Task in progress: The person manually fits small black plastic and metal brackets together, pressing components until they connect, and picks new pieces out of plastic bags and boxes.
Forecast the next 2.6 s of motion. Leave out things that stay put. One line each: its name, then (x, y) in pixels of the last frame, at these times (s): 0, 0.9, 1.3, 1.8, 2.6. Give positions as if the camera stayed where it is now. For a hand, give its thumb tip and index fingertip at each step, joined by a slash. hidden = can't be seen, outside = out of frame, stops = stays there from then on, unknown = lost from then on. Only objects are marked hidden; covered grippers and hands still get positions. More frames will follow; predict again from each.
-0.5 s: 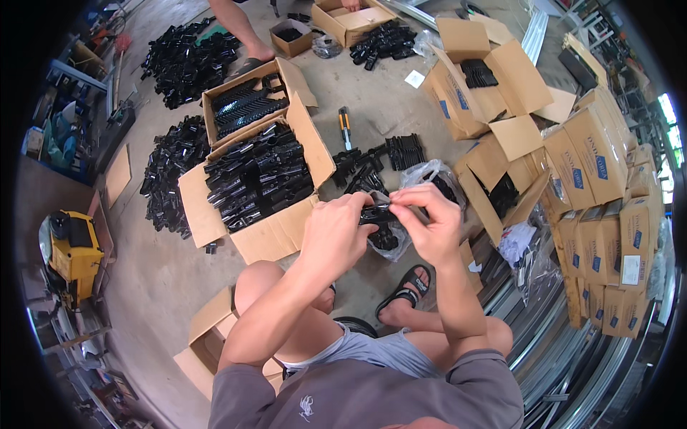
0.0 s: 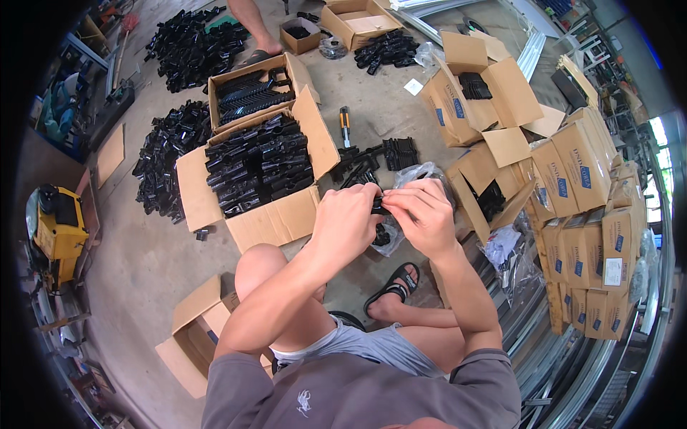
left hand: (377, 217)/(373, 199) (380, 220)/(377, 201) (380, 220)/(379, 198) (386, 220)/(383, 195) (391, 211)/(394, 187)
right hand: (392, 204)/(393, 200) (393, 211)/(394, 206) (395, 210)/(396, 207) (404, 210)/(408, 199) (417, 199)/(414, 184)

